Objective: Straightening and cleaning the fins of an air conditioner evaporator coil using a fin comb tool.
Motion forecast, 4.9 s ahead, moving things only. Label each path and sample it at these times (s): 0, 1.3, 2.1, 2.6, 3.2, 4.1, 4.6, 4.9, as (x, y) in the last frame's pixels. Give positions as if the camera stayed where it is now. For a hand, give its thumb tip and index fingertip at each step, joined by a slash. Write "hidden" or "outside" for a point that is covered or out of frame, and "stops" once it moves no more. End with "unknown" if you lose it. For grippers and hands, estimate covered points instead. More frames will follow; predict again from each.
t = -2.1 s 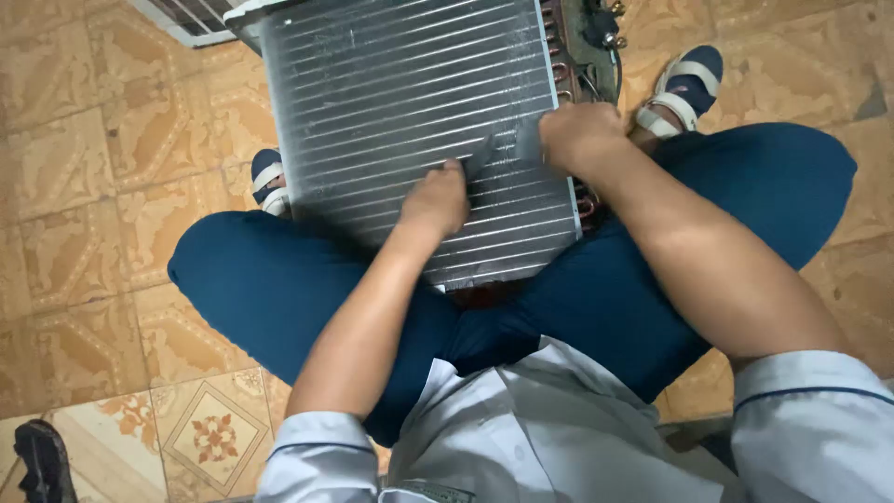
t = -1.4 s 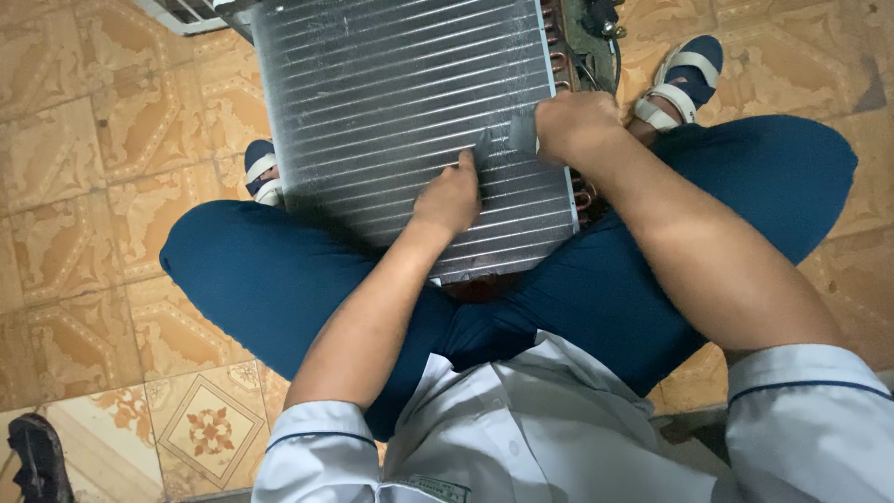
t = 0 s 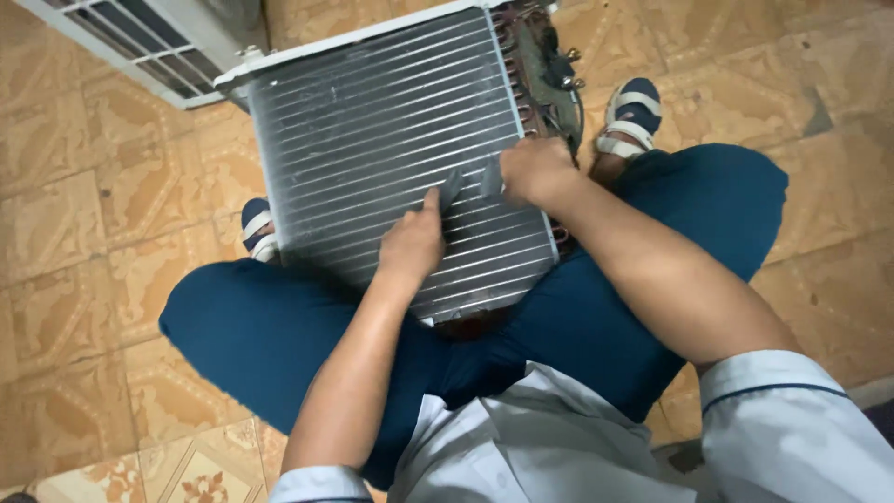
narrow gray metal fin blade: (448, 191) (451, 210) (446, 200) (449, 196) (448, 194) (466, 200) stops
left hand: (428, 233)/(428, 195) (430, 239)/(434, 218) (428, 238)/(427, 212) (430, 231)/(429, 214) (429, 229)/(429, 212) (457, 231)/(448, 212) (469, 233)/(458, 212) (472, 231)/(459, 207)
right hand: (515, 185)/(522, 178) (534, 158)/(531, 172) (532, 154)/(528, 165) (529, 159)/(533, 162) (529, 156)/(531, 159) (522, 161)/(523, 168) (519, 165)/(519, 170) (512, 177)/(515, 174)

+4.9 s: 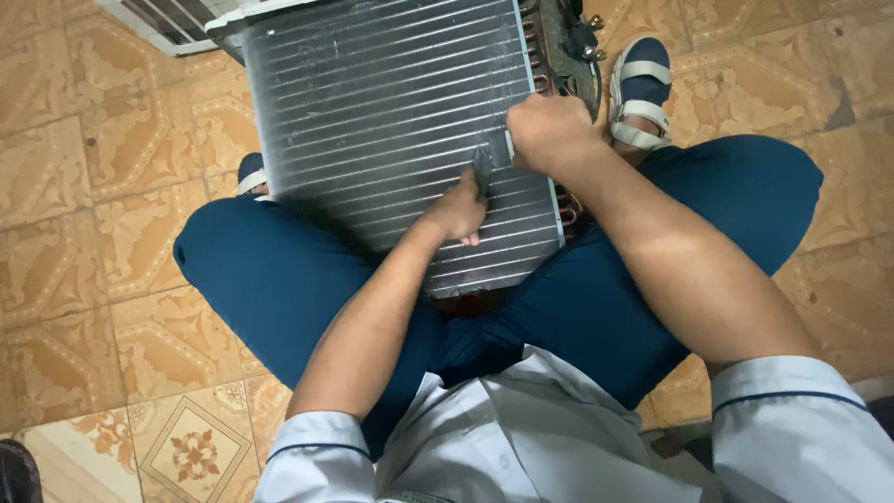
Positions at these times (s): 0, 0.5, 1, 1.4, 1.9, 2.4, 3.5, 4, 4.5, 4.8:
right hand: (529, 146)/(533, 143) (527, 152)/(532, 143) (526, 144)/(528, 144) (503, 146)/(522, 149) (501, 145)/(510, 155) (511, 144)/(517, 148) stops

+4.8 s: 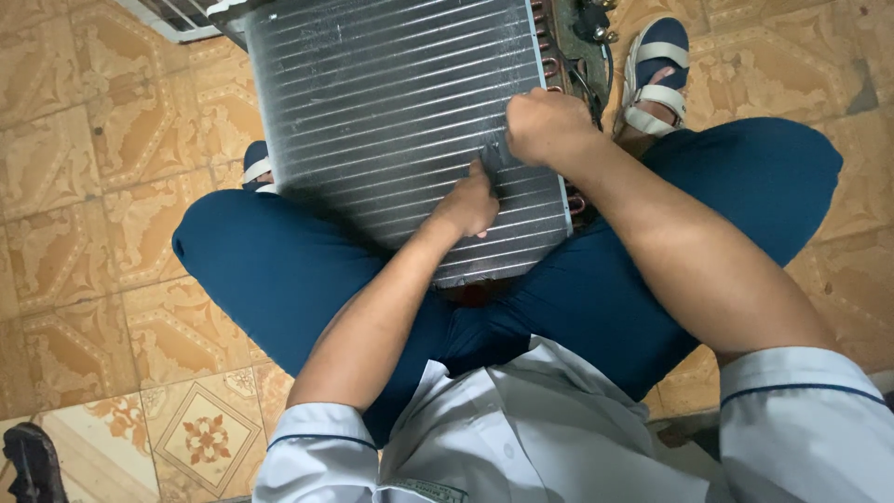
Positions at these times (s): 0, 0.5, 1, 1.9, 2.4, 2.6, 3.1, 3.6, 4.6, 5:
left hand: (481, 202)/(473, 164) (483, 200)/(472, 169) (489, 203)/(481, 183) (482, 189)/(472, 163) (482, 188)/(471, 162) (481, 189)/(472, 161) (487, 182)/(476, 164) (487, 182)/(474, 165) (482, 184)/(482, 144) (492, 185)/(481, 155)
right hand: (524, 134)/(534, 135) (515, 145)/(527, 139) (516, 144)/(525, 158) (533, 124)/(531, 133) (530, 132)/(529, 136) (525, 132)/(525, 136) (535, 130)/(539, 129) (536, 141)/(537, 147) (539, 141)/(531, 141) (514, 147)/(526, 156)

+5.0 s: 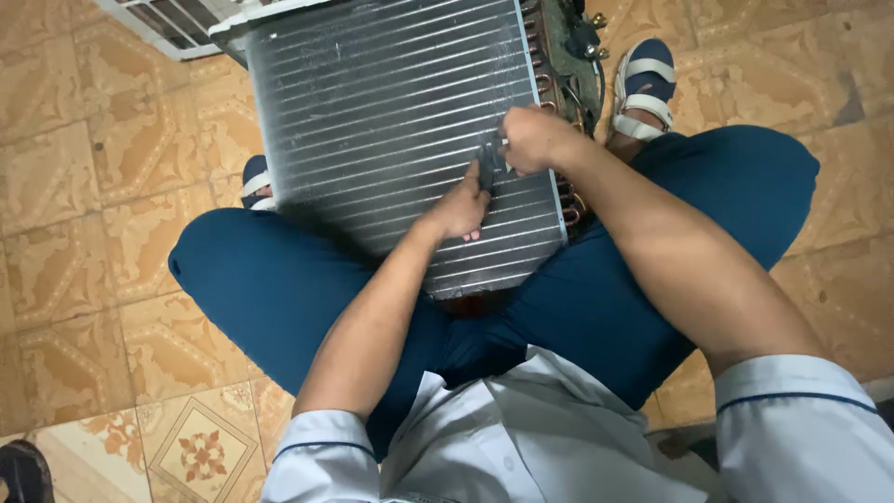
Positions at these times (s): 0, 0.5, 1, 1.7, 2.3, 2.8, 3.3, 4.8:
narrow gray metal fin blade: (486, 166) (472, 137) (473, 166) (477, 162) stops
left hand: (487, 194)/(476, 166) (471, 169)/(463, 131) (470, 194)/(460, 164) (469, 190)/(471, 157) (475, 190)/(473, 158) (472, 195)/(475, 160) (476, 190)/(464, 158) (483, 191)/(469, 168)
right hand: (508, 157)/(520, 166) (508, 131)/(520, 134) (537, 142)/(536, 145) (540, 156)/(538, 162) (543, 158)/(540, 164) (541, 158)/(537, 160) (540, 160)/(534, 162) (531, 151)/(529, 151)

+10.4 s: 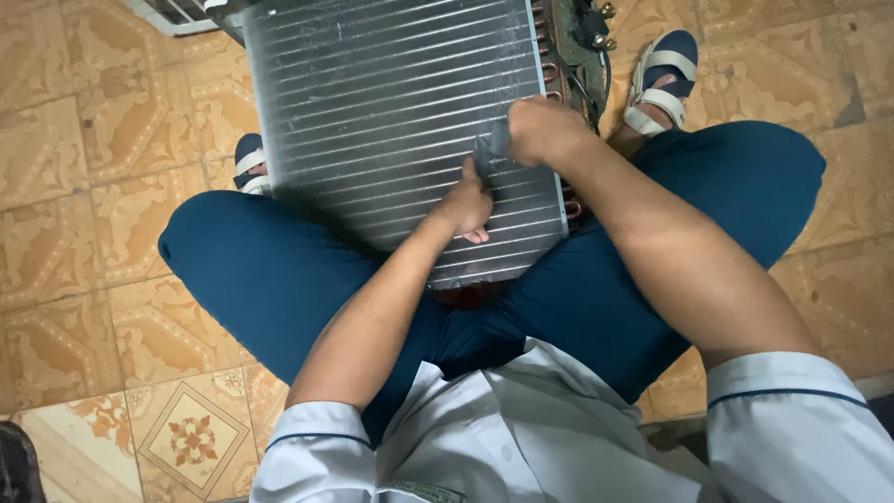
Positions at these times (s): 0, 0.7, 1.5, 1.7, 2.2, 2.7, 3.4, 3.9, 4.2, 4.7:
left hand: (482, 197)/(468, 167) (487, 197)/(468, 170) (479, 200)/(459, 173) (479, 200)/(460, 175) (469, 197)/(446, 152) (453, 199)/(448, 158) (450, 195)/(447, 190) (451, 199)/(449, 201) (456, 197)/(452, 207) (469, 199)/(455, 185)
right hand: (527, 141)/(525, 149) (529, 142)/(531, 147) (544, 154)/(542, 154) (541, 160)/(541, 159) (527, 151)/(538, 147) (536, 139)/(537, 138) (534, 131)/(540, 140) (520, 141)/(536, 142) (524, 146)/(539, 145) (532, 144)/(539, 144)

